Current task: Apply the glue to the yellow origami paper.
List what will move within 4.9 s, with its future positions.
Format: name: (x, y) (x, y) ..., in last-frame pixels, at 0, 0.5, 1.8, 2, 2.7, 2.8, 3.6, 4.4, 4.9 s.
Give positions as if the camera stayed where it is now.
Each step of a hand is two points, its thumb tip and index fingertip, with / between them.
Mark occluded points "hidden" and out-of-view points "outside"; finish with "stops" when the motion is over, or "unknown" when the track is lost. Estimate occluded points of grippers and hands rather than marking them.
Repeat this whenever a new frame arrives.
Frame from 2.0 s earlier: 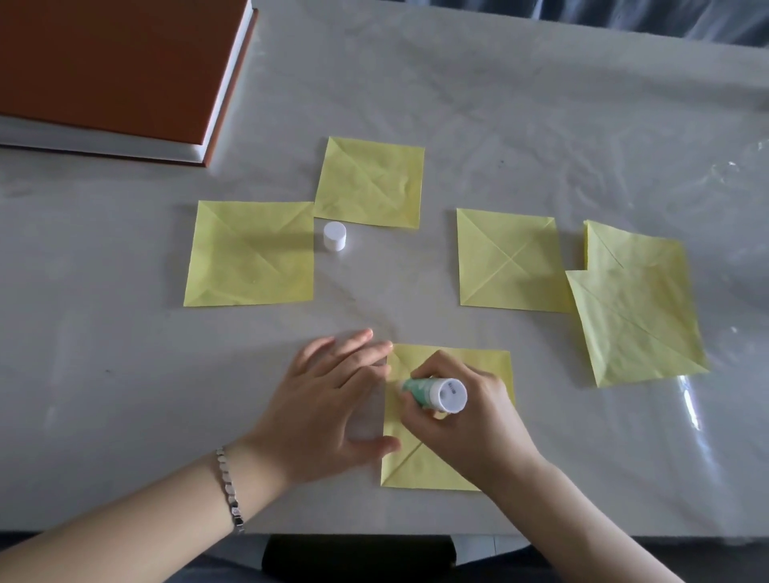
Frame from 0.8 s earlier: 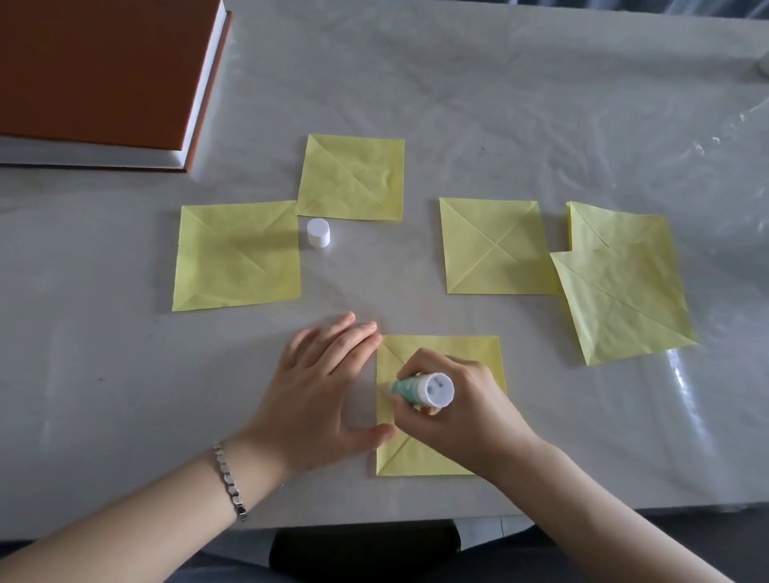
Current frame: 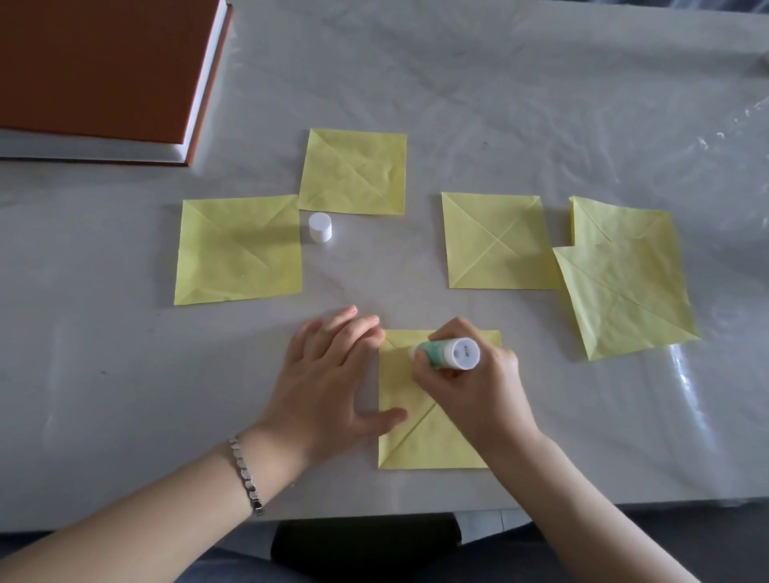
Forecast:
green and white glue stick: (447, 353) (519, 357) (416, 342) (423, 340) (553, 358) (519, 369) (538, 376) (489, 391) (548, 358)
left hand: (405, 408)/(377, 339) (408, 406)/(377, 338) (407, 406)/(382, 337) (407, 405)/(383, 336) (407, 405)/(376, 338) (409, 405)/(375, 338) (411, 407)/(378, 336) (412, 415)/(379, 335) (438, 414)/(415, 320)
right hand: (412, 358)/(435, 358) (476, 342)/(494, 349) (382, 335)/(406, 342) (389, 333)/(411, 339) (501, 343)/(523, 352) (472, 357)/(495, 360) (495, 370)/(515, 374) (451, 391)/(471, 391) (506, 358)/(519, 342)

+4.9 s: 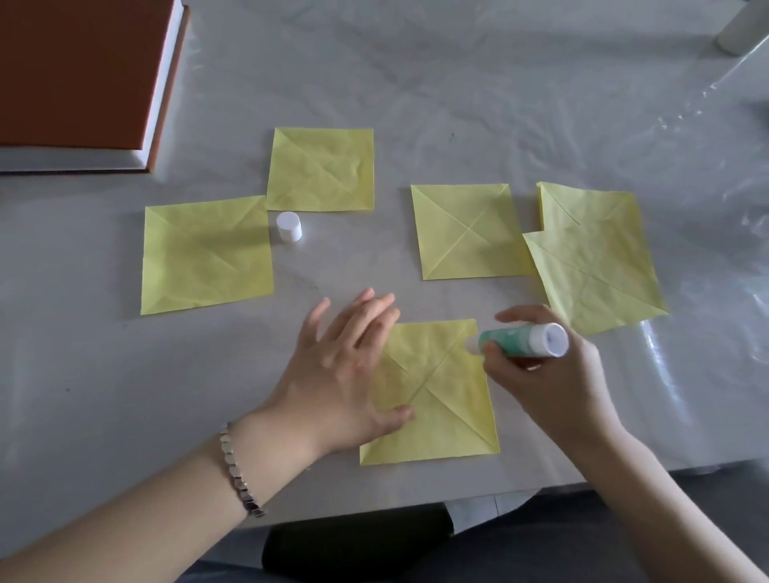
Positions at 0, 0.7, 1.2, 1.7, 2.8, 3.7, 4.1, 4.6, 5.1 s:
green and white glue stick: (520, 341) (505, 398) (496, 315) (517, 380) (528, 388) (491, 361) (500, 447) (540, 344) (530, 355)
folded yellow paper square: (424, 389) (424, 389) (424, 389) (424, 389) (424, 389) (424, 389) (424, 389) (401, 399) (428, 424)
left hand: (417, 405)/(390, 314) (465, 400)/(433, 332) (457, 411)/(450, 310) (461, 407)/(437, 327) (458, 419)/(443, 313) (456, 430)/(433, 331) (446, 437)/(450, 307) (366, 336)/(370, 332) (367, 363)/(368, 348)
right hand: (480, 345)/(491, 328) (469, 413)/(479, 404) (465, 328)/(473, 317) (486, 399)/(493, 386) (492, 407)/(496, 387) (460, 380)/(465, 358) (475, 464)/(466, 426) (499, 363)/(497, 346) (492, 364)/(496, 350)

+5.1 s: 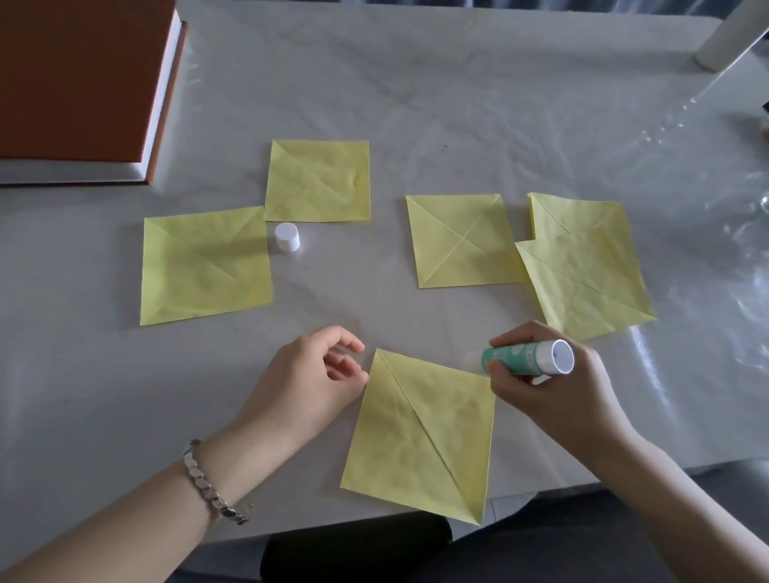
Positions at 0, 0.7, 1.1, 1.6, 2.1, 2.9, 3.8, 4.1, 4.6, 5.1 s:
green and white glue stick: (524, 359) (544, 346) (505, 347) (425, 356) (492, 340) (487, 322) (454, 301) (452, 303) (432, 369) (446, 399)
folded yellow paper square: (425, 429) (427, 400) (406, 371) stops
left hand: (365, 370)/(366, 355) (384, 332)/(380, 334) (350, 337)/(350, 322) (391, 413)/(378, 339) (389, 412)/(376, 330) (390, 412)/(375, 330) (390, 409)/(371, 333) (389, 414)/(370, 337) (393, 413)/(374, 337) (395, 411)/(373, 336)
right hand: (487, 369)/(491, 356) (502, 350)/(511, 340) (470, 349)/(479, 343) (396, 357)/(412, 358) (457, 341)/(471, 343) (450, 321)/(465, 323) (419, 304)/(439, 306) (420, 307)/(440, 309) (400, 372)/(414, 370) (413, 404)/(427, 398)

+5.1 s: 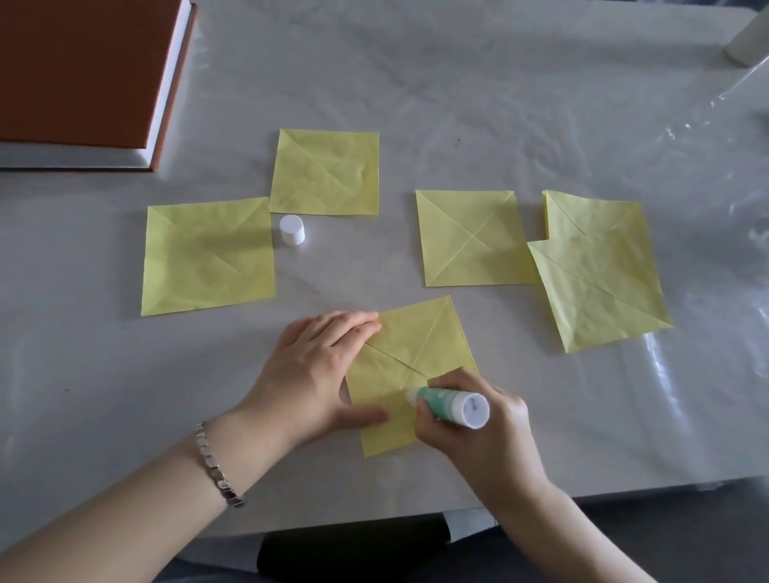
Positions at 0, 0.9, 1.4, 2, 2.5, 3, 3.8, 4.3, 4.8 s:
green and white glue stick: (449, 404) (556, 403) (516, 326) (604, 273) (616, 284) (581, 324) (495, 338) (447, 339) (444, 343)
folded yellow paper square: (411, 370) (411, 370) (308, 340) stops
folded yellow paper square: (472, 236) (472, 236) (472, 236) (475, 237) (461, 277) (472, 371) (466, 385) stops
left hand: (397, 414)/(377, 335) (395, 417)/(373, 343) (285, 324)/(297, 251) (443, 231)/(420, 198) (410, 262)/(410, 225) (427, 340)/(432, 303) (414, 418)/(411, 362) (418, 414)/(407, 344) (417, 414)/(403, 351)
right hand: (416, 408)/(430, 402) (512, 407)/(519, 397) (474, 328)/(489, 327) (552, 263)/(571, 266) (575, 285)/(583, 277) (537, 323)/(551, 319) (460, 339)/(469, 329) (419, 346)/(432, 338) (412, 354)/(427, 347)

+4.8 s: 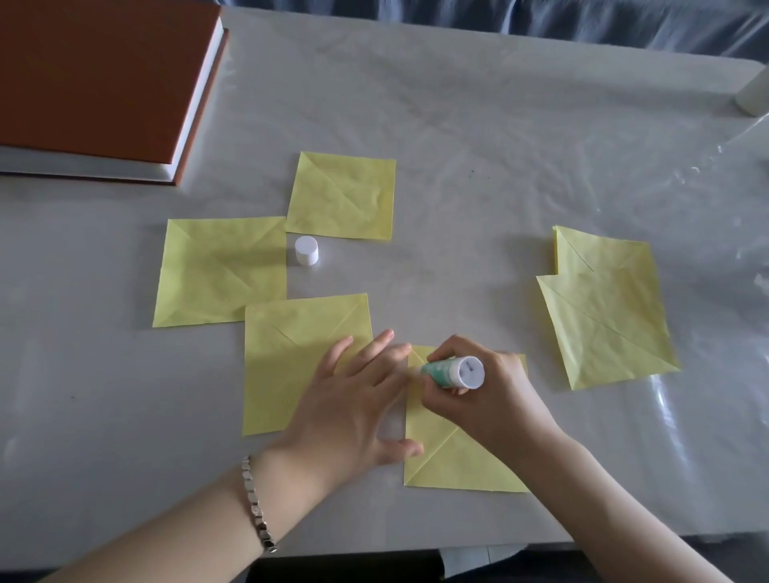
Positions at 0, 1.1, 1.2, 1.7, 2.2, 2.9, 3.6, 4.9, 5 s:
green and white glue stick: (451, 373) (460, 363) (466, 391) (466, 363) (484, 365) (457, 361) (515, 386) (516, 380) (539, 383)
left hand: (421, 444)/(409, 377) (420, 443)/(405, 379) (419, 445)/(400, 390) (421, 442)/(401, 382) (418, 423)/(398, 389) (417, 418)/(402, 382) (420, 425)/(399, 393) stops
right hand: (418, 382)/(434, 375) (428, 375)/(438, 363) (435, 404)/(444, 392) (434, 376)/(445, 367) (449, 364)/(466, 369) (423, 359)/(442, 363) (480, 380)/(494, 382) (480, 375)/(497, 381) (502, 374)/(517, 381)

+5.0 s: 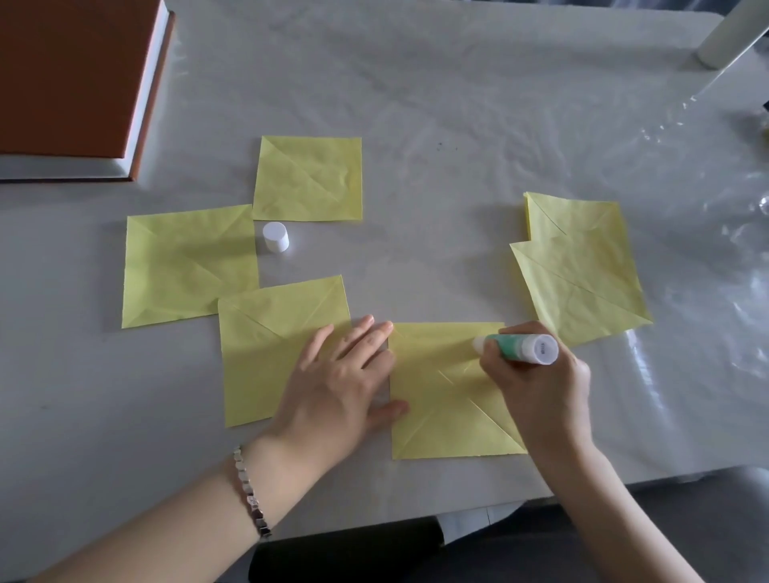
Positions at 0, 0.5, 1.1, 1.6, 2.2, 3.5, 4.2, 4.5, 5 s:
green and white glue stick: (518, 347) (444, 371) (565, 373) (527, 349) (539, 369) (535, 379) (520, 364) (524, 435) (503, 382)
left hand: (403, 399)/(380, 373) (407, 394)/(380, 369) (418, 403)/(377, 372) (418, 412)/(379, 373) (419, 413)/(379, 374) (416, 413)/(378, 373) (411, 419)/(377, 371) (414, 417)/(377, 367) (412, 423)/(377, 370)
right hand: (481, 343)/(497, 348) (410, 374)/(428, 375) (519, 371)/(531, 367) (494, 352)/(508, 351) (503, 373)/(514, 371) (503, 395)/(510, 386) (489, 382)/(492, 370) (495, 456)/(489, 431) (472, 404)/(477, 390)

